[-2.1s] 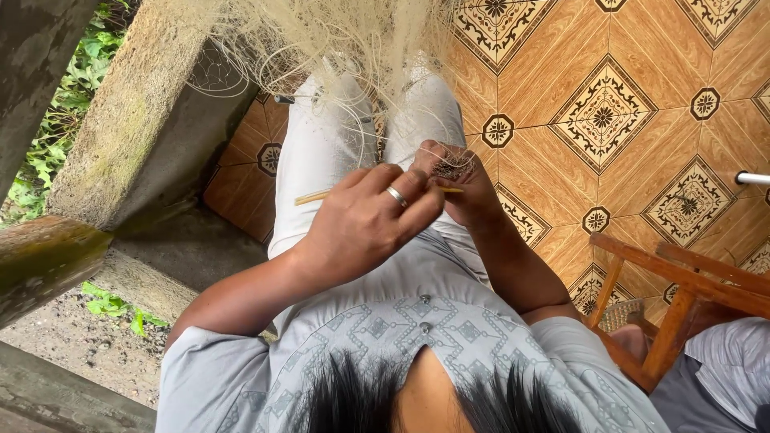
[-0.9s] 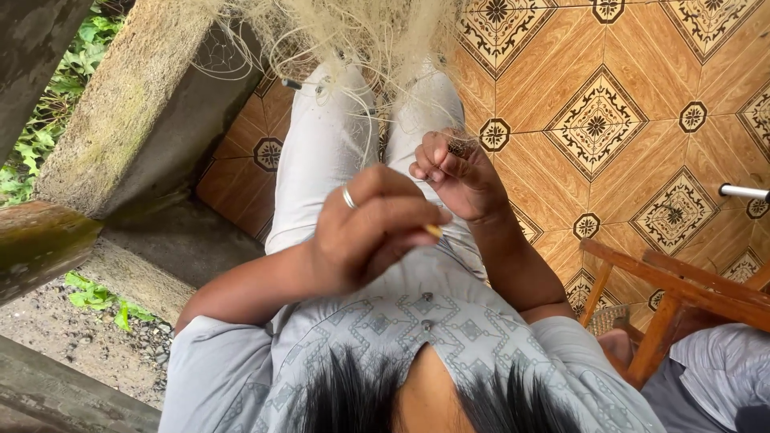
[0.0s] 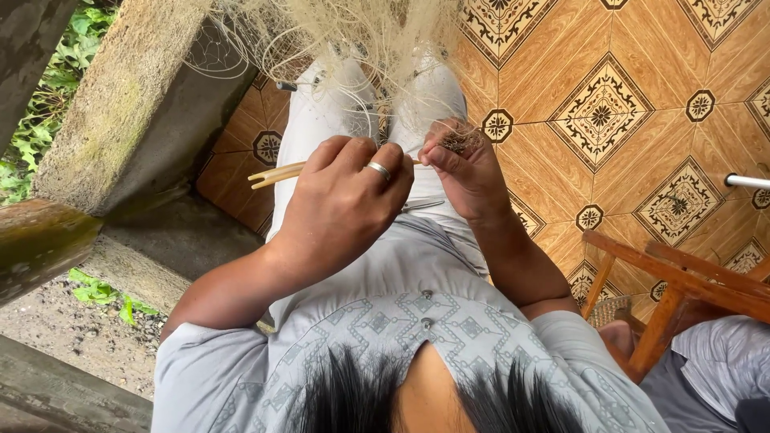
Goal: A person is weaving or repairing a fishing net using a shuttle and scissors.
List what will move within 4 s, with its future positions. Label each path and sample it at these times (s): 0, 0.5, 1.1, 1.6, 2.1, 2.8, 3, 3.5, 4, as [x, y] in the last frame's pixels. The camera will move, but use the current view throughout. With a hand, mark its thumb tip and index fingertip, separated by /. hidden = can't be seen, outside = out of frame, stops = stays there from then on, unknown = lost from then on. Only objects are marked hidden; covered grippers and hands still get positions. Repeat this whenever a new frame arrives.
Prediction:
yellow netting shuttle: [331, 167] [370, 156] [406, 190] [367, 204] [378, 196] [376, 174] [376, 168] stops
pale nylon fishing net: [357, 43] [357, 41] [353, 38] [356, 34] [352, 36] [352, 40] [355, 40] [355, 35] outside
left hand: [390, 157]/[391, 167] [422, 172]/[416, 173] [455, 241]/[450, 244] [356, 215]/[379, 206] [406, 199]/[395, 164] [396, 168]/[403, 183] [394, 163]/[397, 183] [391, 163]/[390, 183] [391, 165]/[387, 185]
right hand: [429, 152]/[430, 151] [427, 149]/[424, 145] [426, 152]/[426, 147] [429, 137]/[433, 130] [424, 144]/[429, 130] [404, 156]/[412, 146] [405, 155]/[411, 146] [406, 152]/[411, 144] [403, 160]/[406, 155]

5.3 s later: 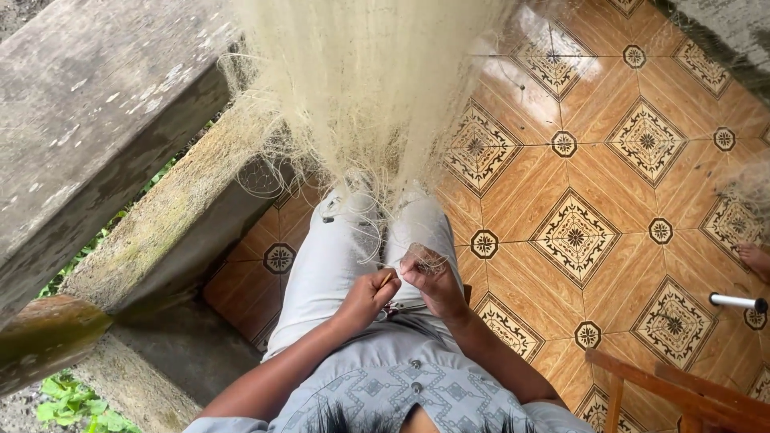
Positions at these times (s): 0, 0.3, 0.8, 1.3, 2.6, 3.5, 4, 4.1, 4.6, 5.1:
yellow netting shuttle: [386, 280] [388, 280] [384, 276] [356, 250] [372, 230] [383, 245] [386, 245] [386, 245] [392, 246] [390, 238]
pale nylon fishing net: [361, 96] [368, 100] [362, 131] [367, 152] [362, 169] [370, 183] [369, 183] [368, 179] stops
left hand: [399, 282]/[391, 296] [400, 280]/[390, 294] [397, 272]/[392, 288] [381, 264]/[371, 235] [389, 230]/[393, 234] [406, 237]/[413, 245] [409, 234]/[414, 242] [409, 234]/[412, 241] [412, 237]/[415, 246] [414, 231]/[417, 239]
right hand: [405, 271]/[406, 269] [407, 271]/[407, 269] [409, 247]/[410, 244] [433, 246]/[423, 236] [443, 240]/[432, 244] [437, 252]/[426, 258] [414, 266]/[414, 246] [416, 266]/[415, 246] [417, 260]/[415, 248] [427, 258]/[424, 252]

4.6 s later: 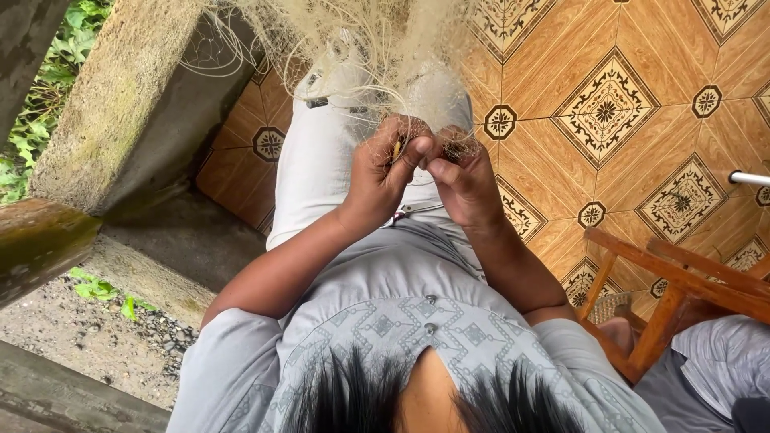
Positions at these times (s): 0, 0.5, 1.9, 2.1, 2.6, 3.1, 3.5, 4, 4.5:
yellow netting shuttle: [396, 150] [394, 139] [338, 212] [358, 230] [387, 232] [401, 204] [413, 198] [409, 182] [417, 185]
metal scissors: [405, 213] [405, 213] [405, 213] [405, 213] [405, 213] [405, 213] [405, 213] [405, 213] [399, 227]
pale nylon fishing net: [363, 43] [361, 37] [358, 54] [363, 53] [349, 60] [350, 69] [353, 69] [357, 70] [364, 47]
left hand: [424, 138]/[428, 148] [428, 130]/[431, 140] [388, 215]/[360, 173] [398, 230]/[387, 212] [439, 224]/[449, 217] [434, 208]/[432, 207] [434, 195]/[443, 166] [406, 204]/[406, 190] [381, 226]/[396, 211]
right hand: [428, 163]/[426, 147] [441, 160]/[438, 152] [472, 134]/[467, 131] [471, 138]/[465, 134] [432, 165]/[420, 130] [429, 187]/[425, 180] [450, 167]/[442, 165] [453, 168]/[450, 162] [457, 171]/[451, 158]

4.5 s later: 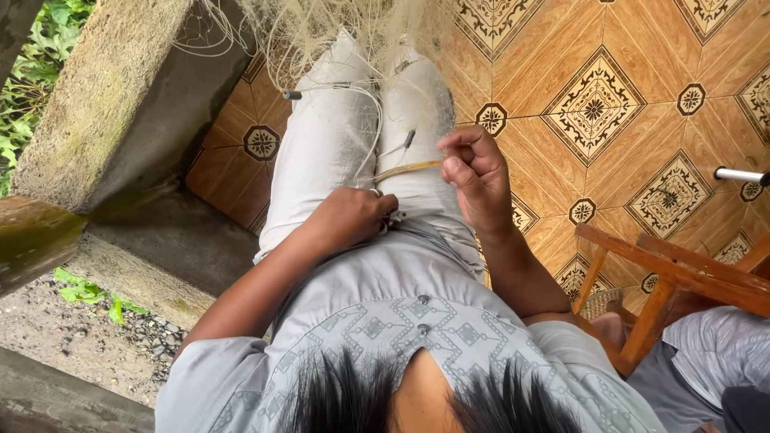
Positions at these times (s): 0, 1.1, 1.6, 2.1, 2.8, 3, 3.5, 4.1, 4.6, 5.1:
metal scissors: [392, 216] [413, 201] [418, 195] [414, 192] [411, 195] [411, 194] [410, 195] [412, 203] [389, 207] [391, 206]
pale nylon fishing net: [355, 34] [348, 60] [354, 58] [354, 59] [350, 62] [350, 63] [351, 62] [353, 60] [343, 49] outside
left hand: [374, 219]/[389, 204] [390, 223]/[388, 206] [389, 214]/[392, 200] [388, 213]/[393, 194] [385, 216]/[392, 195] [385, 214]/[393, 195] [383, 213]/[392, 193] [377, 226]/[391, 202] [376, 206]/[386, 188] [393, 159]/[405, 148]
right hand: [449, 158]/[443, 146] [450, 183]/[421, 157] [448, 176]/[430, 166] [447, 175]/[430, 166] [444, 177]/[432, 172] [444, 178]/[429, 171] [442, 179]/[429, 171] [438, 166]/[430, 165] [441, 162]/[430, 163] [437, 171]/[425, 175]

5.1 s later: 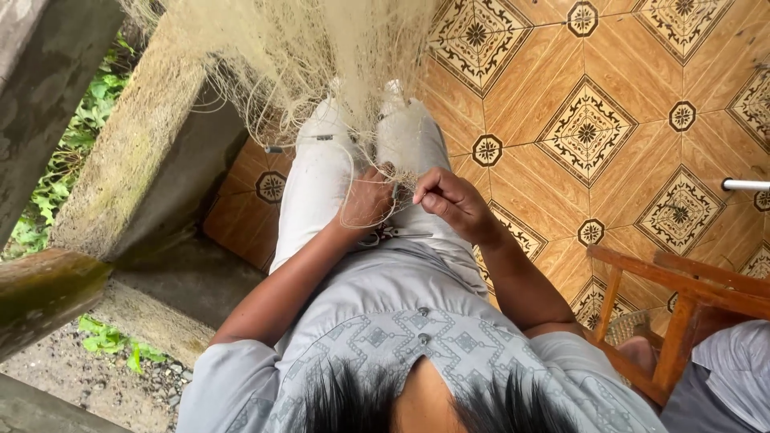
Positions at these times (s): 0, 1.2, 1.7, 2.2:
yellow netting shuttle: hidden [408, 257] [343, 183] [392, 169]
pale nylon fishing net: [319, 60] outside [322, 28] [327, 12]
left hand: [392, 192]/[403, 181] [412, 254]/[416, 254] [366, 176]/[389, 175] [405, 157]/[437, 127]
right hand: [425, 196]/[415, 201] [505, 143]/[496, 146] [640, 126]/[634, 128] [625, 122]/[624, 125]

